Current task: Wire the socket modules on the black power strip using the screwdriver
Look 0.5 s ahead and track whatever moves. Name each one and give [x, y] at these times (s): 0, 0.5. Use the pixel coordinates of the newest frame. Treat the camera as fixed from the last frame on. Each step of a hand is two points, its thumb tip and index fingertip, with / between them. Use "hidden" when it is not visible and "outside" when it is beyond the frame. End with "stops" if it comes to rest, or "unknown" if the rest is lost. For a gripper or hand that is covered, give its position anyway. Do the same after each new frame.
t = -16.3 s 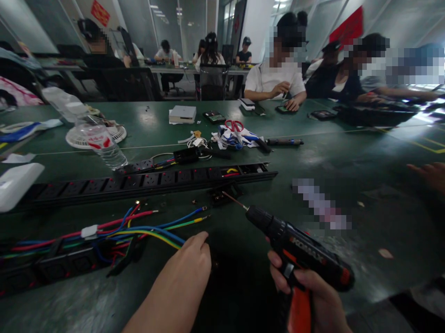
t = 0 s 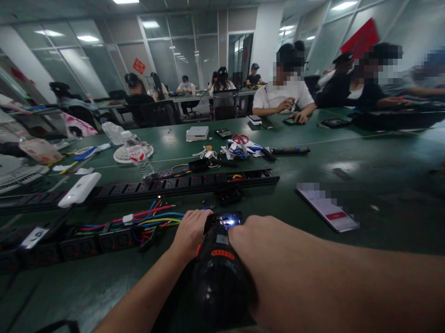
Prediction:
right hand: [246, 278]/[241, 269] [250, 287]/[240, 277]

